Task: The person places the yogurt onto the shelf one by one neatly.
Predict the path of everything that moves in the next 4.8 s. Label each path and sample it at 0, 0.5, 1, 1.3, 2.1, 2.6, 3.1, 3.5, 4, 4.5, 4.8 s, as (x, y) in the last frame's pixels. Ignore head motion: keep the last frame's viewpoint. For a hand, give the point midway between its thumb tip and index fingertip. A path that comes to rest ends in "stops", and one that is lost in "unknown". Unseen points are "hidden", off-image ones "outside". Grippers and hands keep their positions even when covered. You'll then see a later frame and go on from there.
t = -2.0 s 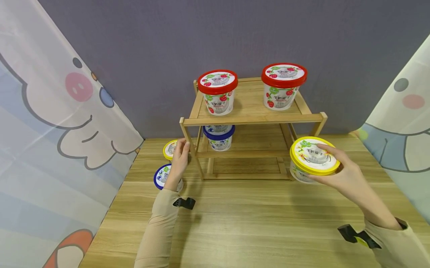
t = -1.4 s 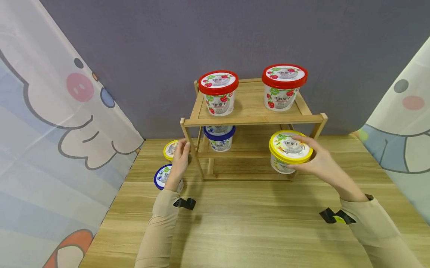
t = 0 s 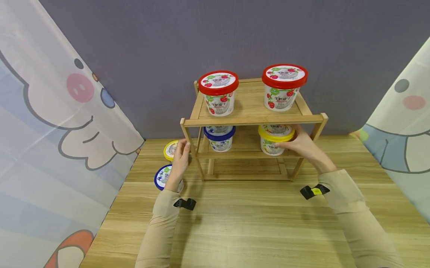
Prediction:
right hand: (279, 132) (278, 128) (279, 127) (279, 127) (279, 128) (284, 128) (302, 137) (319, 141) (331, 137) (325, 137) (323, 137)

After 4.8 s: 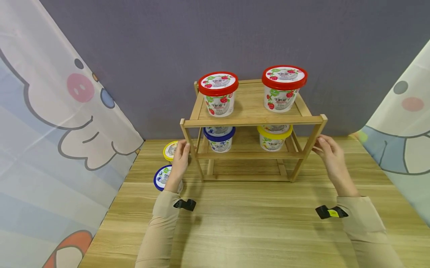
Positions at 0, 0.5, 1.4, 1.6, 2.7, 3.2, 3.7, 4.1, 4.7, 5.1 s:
blue-lidded yogurt cup: (166, 179) (166, 179) (166, 179) (166, 179) (166, 179) (166, 179) (172, 180) (173, 179) stops
left hand: (188, 144) (187, 143) (185, 143) (182, 144) (165, 168) (165, 176) (166, 180) (167, 180) (170, 180) (171, 180)

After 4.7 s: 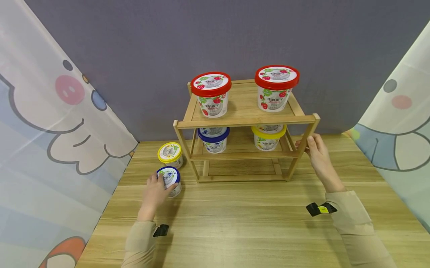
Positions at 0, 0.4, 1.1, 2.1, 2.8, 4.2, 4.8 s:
blue-lidded yogurt cup: (168, 182) (170, 181) (172, 181) (170, 182) (171, 181) (182, 182) (203, 183)
left hand: (164, 182) (166, 182) (166, 180) (168, 184) (168, 184) (180, 186) (203, 187)

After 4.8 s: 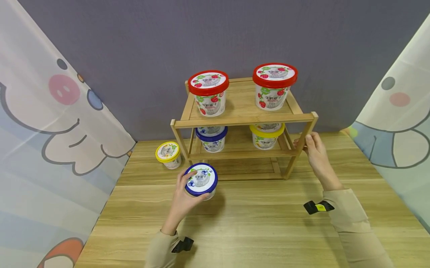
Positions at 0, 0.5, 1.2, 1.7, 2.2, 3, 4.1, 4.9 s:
blue-lidded yogurt cup: (201, 182) (220, 181) (238, 179) (251, 175) (257, 169) (262, 165) stops
left hand: (201, 187) (221, 186) (241, 182) (253, 176) (259, 170) (265, 161) (265, 159) (262, 157)

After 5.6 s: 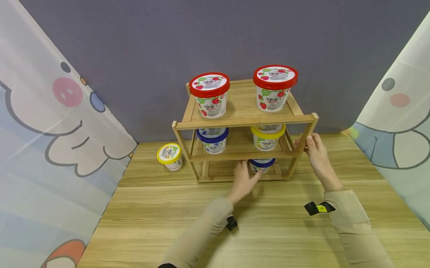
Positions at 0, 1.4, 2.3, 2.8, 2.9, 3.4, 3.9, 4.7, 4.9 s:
left hand: (255, 164) (219, 181) (184, 170) (173, 168) (171, 167) (166, 160) stops

